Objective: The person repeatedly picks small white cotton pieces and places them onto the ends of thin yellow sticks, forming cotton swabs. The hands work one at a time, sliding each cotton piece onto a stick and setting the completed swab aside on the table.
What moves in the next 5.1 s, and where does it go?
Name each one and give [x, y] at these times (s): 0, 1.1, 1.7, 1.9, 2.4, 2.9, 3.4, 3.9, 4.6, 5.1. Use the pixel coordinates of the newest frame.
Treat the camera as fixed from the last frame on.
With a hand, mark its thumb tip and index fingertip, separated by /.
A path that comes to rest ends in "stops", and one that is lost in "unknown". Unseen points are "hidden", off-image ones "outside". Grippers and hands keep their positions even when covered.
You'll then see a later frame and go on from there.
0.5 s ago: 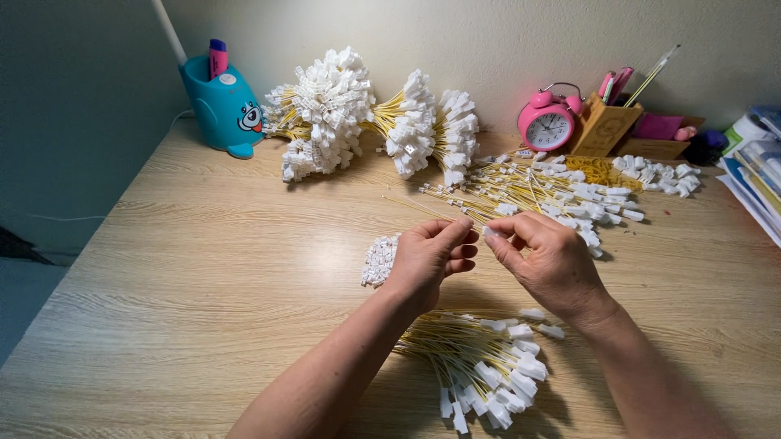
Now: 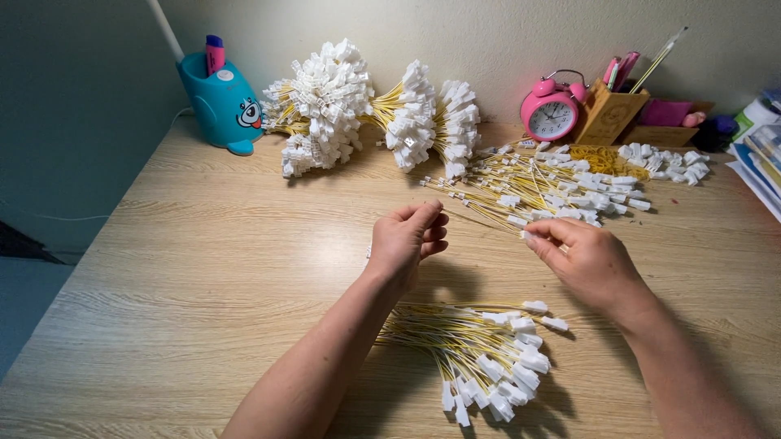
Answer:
thin yellow wire stick with white end: hidden [452, 239] [445, 247] [447, 246] [464, 229] [465, 232] stops
small white tip piece: hidden hidden hidden [422, 233] [445, 221] [451, 228] [452, 227] [455, 229] [456, 223] [460, 232]
left hand: [440, 204]/[439, 214] [408, 218]/[412, 212] [416, 246]/[413, 239] [420, 234]/[418, 228] [440, 218]/[447, 214] [445, 226]/[451, 218] [446, 227]/[449, 216] [449, 227]/[451, 216] [449, 220]/[449, 213] [456, 228]/[459, 222]
right hand: [532, 244]/[526, 230] [457, 238]/[457, 245] [452, 251]/[452, 255] [453, 250]/[452, 252] [473, 236]/[474, 239] [474, 238]/[476, 243] [475, 239]/[477, 245] [478, 238]/[479, 244] [479, 234]/[480, 240] [479, 228]/[484, 240]

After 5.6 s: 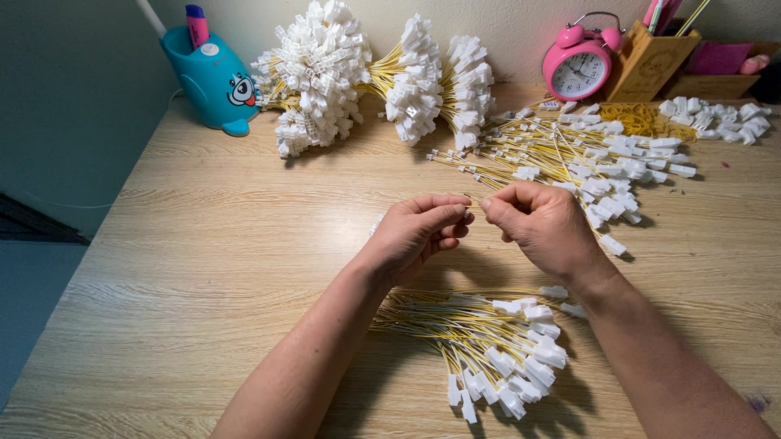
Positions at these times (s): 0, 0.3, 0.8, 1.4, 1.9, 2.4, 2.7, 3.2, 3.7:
thin yellow wire stick with white end: [481, 204] [484, 198] [488, 198] [470, 218] [472, 220] [471, 221] [469, 217] [471, 219] [473, 224]
small white tip piece: [467, 213] [467, 216] [462, 211] [463, 210] [466, 214] [463, 210] [453, 203] [457, 213] [458, 219]
left hand: [465, 208]/[467, 203] [466, 209]/[468, 205] [458, 208]/[459, 199] [458, 211]/[465, 199] [462, 216]/[468, 204] [460, 213]/[461, 201] [450, 204]/[448, 188] [452, 213]/[452, 193] [457, 223]/[456, 198]
right hand: [484, 206]/[485, 211] [488, 201]/[489, 201] [481, 199]/[476, 205] [470, 222]/[465, 230] [467, 227]/[464, 237] [472, 213]/[472, 213] [473, 212]/[475, 216] [477, 217]/[475, 219] [479, 224]/[476, 224]

